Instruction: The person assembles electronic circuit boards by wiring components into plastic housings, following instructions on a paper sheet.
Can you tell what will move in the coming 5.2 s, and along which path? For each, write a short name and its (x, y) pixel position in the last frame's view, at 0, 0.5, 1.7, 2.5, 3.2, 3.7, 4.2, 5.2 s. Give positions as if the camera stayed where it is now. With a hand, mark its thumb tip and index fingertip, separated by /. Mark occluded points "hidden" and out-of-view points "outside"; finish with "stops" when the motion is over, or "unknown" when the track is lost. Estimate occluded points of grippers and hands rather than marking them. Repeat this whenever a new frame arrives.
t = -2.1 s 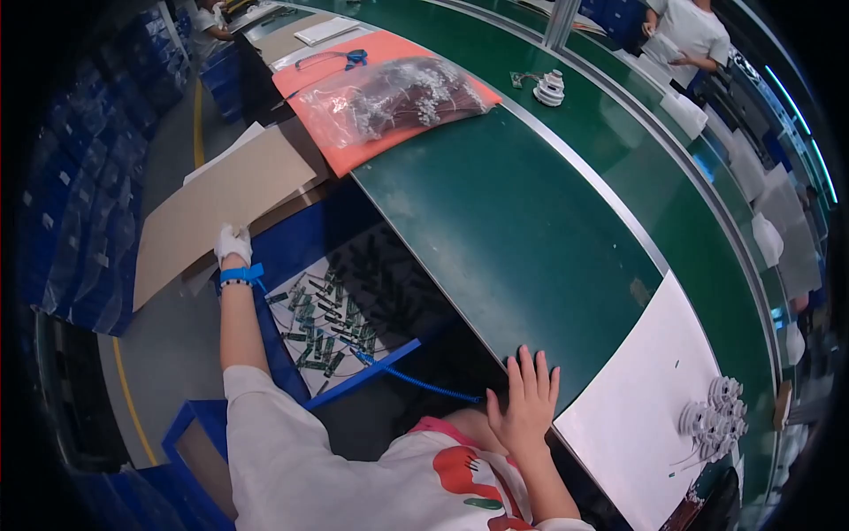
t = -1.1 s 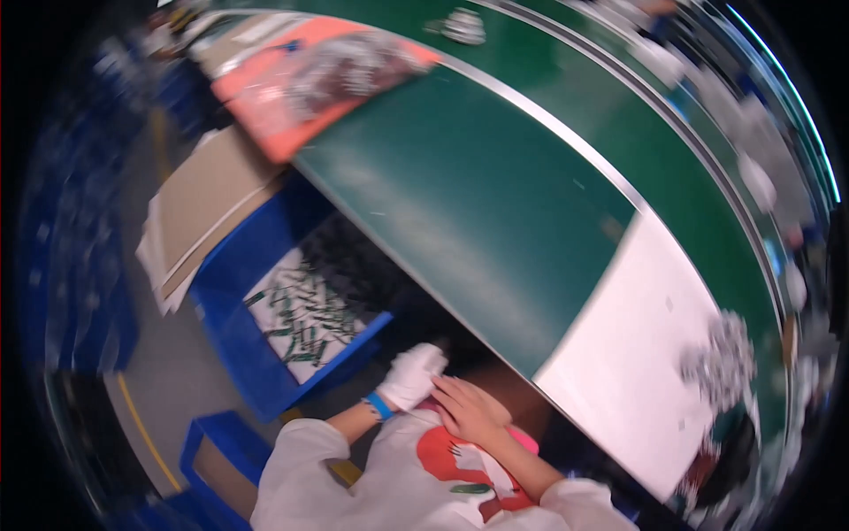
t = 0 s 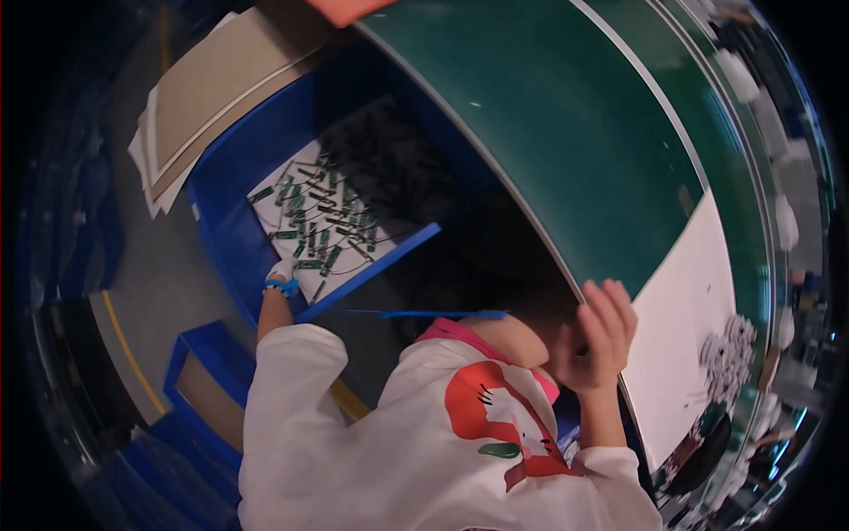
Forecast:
white sheet with pile of green circuit boards: (345, 199) (345, 199) (350, 199) (358, 184) (353, 189) (357, 196) (348, 190) (347, 185)
left hand: (295, 259)/(293, 265) (307, 265)/(304, 266) (301, 276)/(296, 277) (288, 247)/(304, 252) (290, 263)/(287, 268) (293, 258)/(290, 263) (303, 263)/(305, 263) (298, 286)/(292, 294)
right hand: (570, 322)/(581, 298) (549, 219)/(569, 167) (545, 217)/(555, 163) (541, 224)/(555, 167) (533, 225)/(549, 170) unknown

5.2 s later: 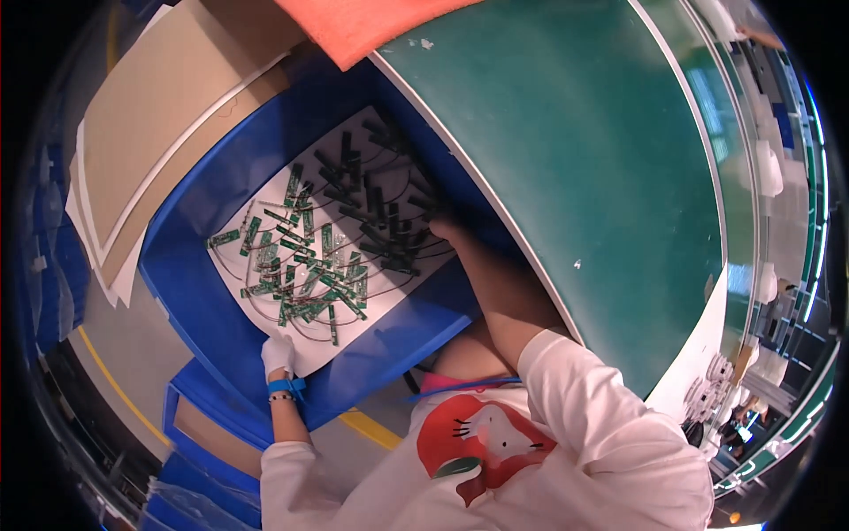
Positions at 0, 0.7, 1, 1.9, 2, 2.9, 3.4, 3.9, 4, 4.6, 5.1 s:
white sheet with pile of green circuit boards: (332, 239) (346, 224) (343, 228) (324, 232) (331, 227) (314, 234) (303, 252) (298, 259) (295, 260) (292, 267) (311, 263)
left hand: (287, 335)/(282, 342) (297, 317)/(291, 325) (287, 329)/(282, 338) (271, 310)/(271, 314) (272, 310)/(270, 315) (267, 337)/(261, 332) (257, 364)/(250, 358) (242, 397)/(233, 388) (238, 397)/(229, 389) (227, 411)/(219, 398) (198, 403)/(192, 386)
right hand: (418, 209)/(420, 195) (457, 205)/(462, 200) (464, 244)/(469, 240) (421, 194)/(428, 196) (419, 195)/(426, 198) (426, 233)/(432, 235) (434, 246)/(437, 245) (460, 247)/(460, 243) (462, 252)/(463, 247) (483, 271)/(487, 266) (521, 334)/(524, 326)

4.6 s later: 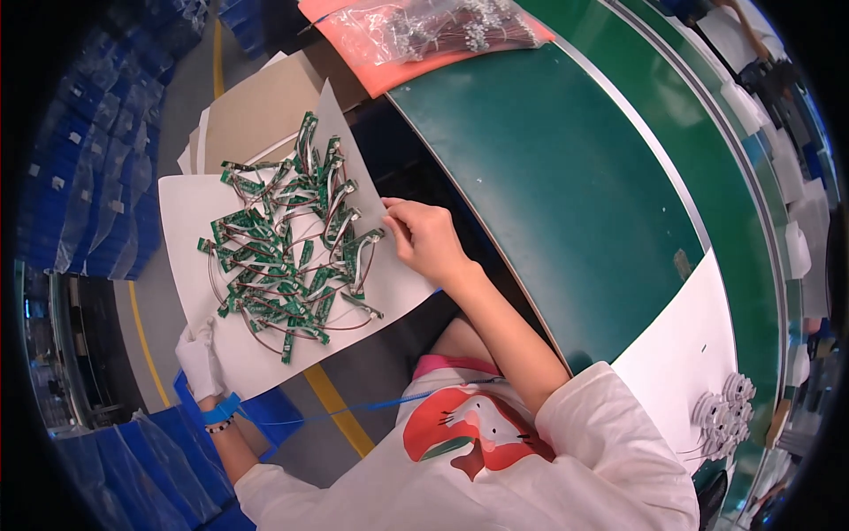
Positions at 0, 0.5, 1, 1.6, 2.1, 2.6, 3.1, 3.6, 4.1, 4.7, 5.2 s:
white sheet with pile of green circuit boards: (289, 246) (299, 237) (316, 243) (370, 234) (470, 182) (498, 158) (483, 156) (479, 209) stops
wired pair of green circuit boards: hidden hidden hidden hidden hidden hidden hidden hidden (475, 63) (572, 109) (629, 298)
left hand: (205, 321)/(205, 315) (189, 312)/(191, 302) (196, 291)/(200, 279) (235, 195)/(242, 178) (333, 115)/(335, 105) (361, 96)/(357, 95) (344, 95)/(334, 90) (601, 117)/(590, 74) (467, 72)/(483, 55) (593, 108)/(557, 92) (653, 296)/(638, 281)
right hand: (389, 221)/(394, 219) (385, 244)/(389, 239) (387, 347)/(387, 340) (459, 410)/(465, 399) (522, 361)/(528, 361) (526, 371)/(535, 366) (526, 375)/(532, 370) (521, 374)/(525, 371) (525, 385)/(529, 382) (518, 374)/(523, 375) (546, 387)/(548, 390)

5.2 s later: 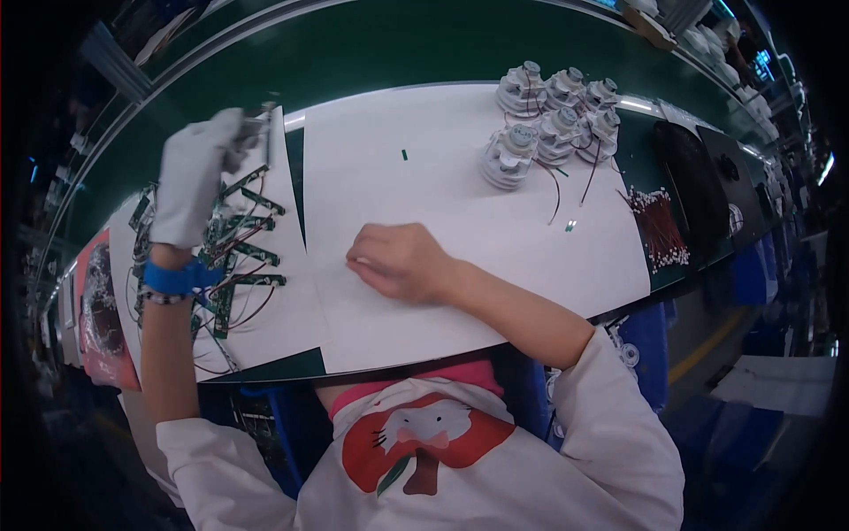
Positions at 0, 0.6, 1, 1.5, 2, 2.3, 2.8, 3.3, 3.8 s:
wired pair of green circuit boards: (249, 135) (402, 244) (378, 249) (374, 236) (394, 255) (391, 254) (384, 237) (342, 208) (348, 212)
white plastic housing with motor and wire: (509, 157) (509, 157) (509, 157) (493, 191) (478, 206) stops
left hand: (230, 110)/(246, 126) (375, 236)/(391, 216) (369, 284)/(373, 247) (368, 264)/(366, 254) (389, 273)/(395, 273) (384, 272)/(392, 273) (378, 260)/(383, 254) (336, 220)/(339, 212) (339, 232)/(340, 215)
right hand: (360, 261)/(361, 259) (554, 200)/(568, 179) (543, 197)/(547, 197) (461, 236)/(454, 236) (426, 249)/(430, 243) (430, 250)/(437, 246) (442, 241)/(451, 249) (380, 215)/(382, 200) (380, 209)/(377, 200)

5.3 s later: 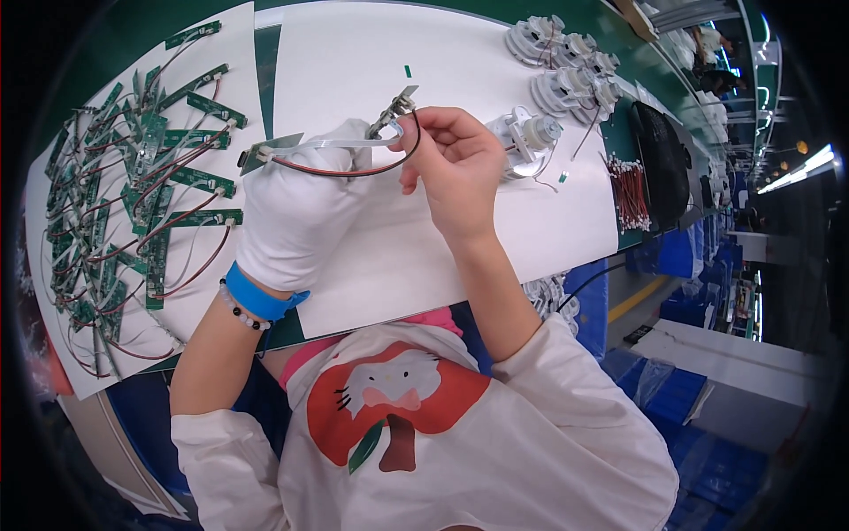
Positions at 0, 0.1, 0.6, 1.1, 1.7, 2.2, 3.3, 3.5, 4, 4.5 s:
wired pair of green circuit boards: (361, 130) (364, 129) (364, 131) (351, 136) (346, 122) (333, 100) (386, 123) (403, 126) (365, 124) (354, 146)
white plastic housing with motor and wire: (524, 143) (526, 144) (525, 144) (532, 143) (544, 146) (533, 151) (512, 139) (521, 141) (479, 127) (480, 131)
left hand: (357, 161)/(364, 131) (357, 160)/(362, 131) (354, 159)/(357, 135) (346, 169)/(348, 138) (335, 148)/(340, 131) (315, 128)/(311, 120) (384, 150)/(379, 154) (390, 148)/(385, 153) (349, 144)/(350, 143) (323, 155)/(326, 154)
right hand: (404, 120)/(405, 122) (406, 117)/(407, 118) (403, 119)/(406, 116) (380, 129)/(376, 114) (378, 119)/(379, 127) (392, 145)/(390, 133) (445, 163)/(432, 152) (440, 155)/(430, 143) (388, 167)/(384, 163) (378, 181)/(373, 179)

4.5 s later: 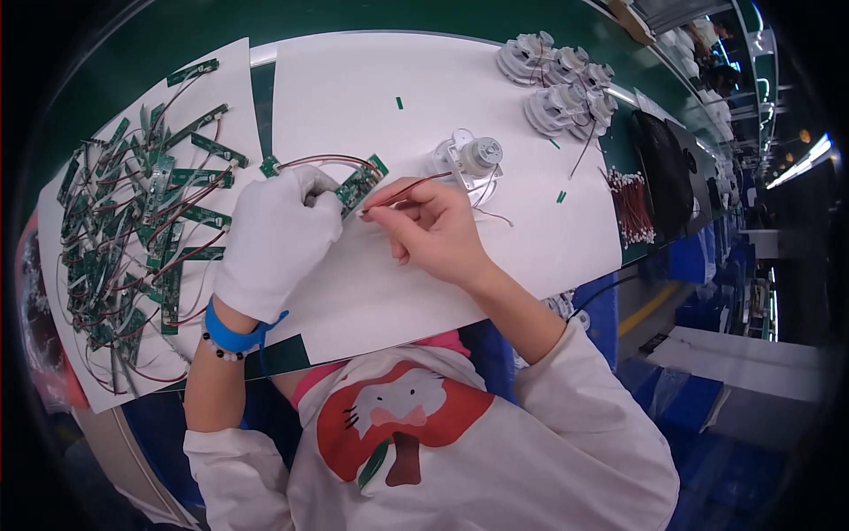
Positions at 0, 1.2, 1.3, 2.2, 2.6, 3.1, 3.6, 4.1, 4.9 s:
wired pair of green circuit boards: (348, 183) (361, 198) (360, 196) (371, 191) (376, 190) (379, 192) (381, 177) (417, 175) (374, 192)
white plastic housing with motor and wire: (467, 162) (456, 148) (455, 144) (465, 139) (467, 133) (467, 134) (468, 132) (490, 134) (449, 144)
left hand: (318, 194)/(321, 192) (343, 203)/(345, 211) (344, 201)/(346, 208) (360, 189)/(367, 201) (364, 185)/(368, 202) (367, 195)/(371, 205) (367, 188)/(364, 196) (379, 206)/(392, 192) (342, 209)/(350, 199)
right hand: (371, 216)/(368, 214) (424, 186)/(422, 181) (424, 184)/(422, 180) (433, 175)/(434, 167) (435, 167)/(443, 170) (437, 170)/(439, 173) (438, 164)/(444, 172) (453, 179)/(463, 182) (398, 200)/(393, 177)

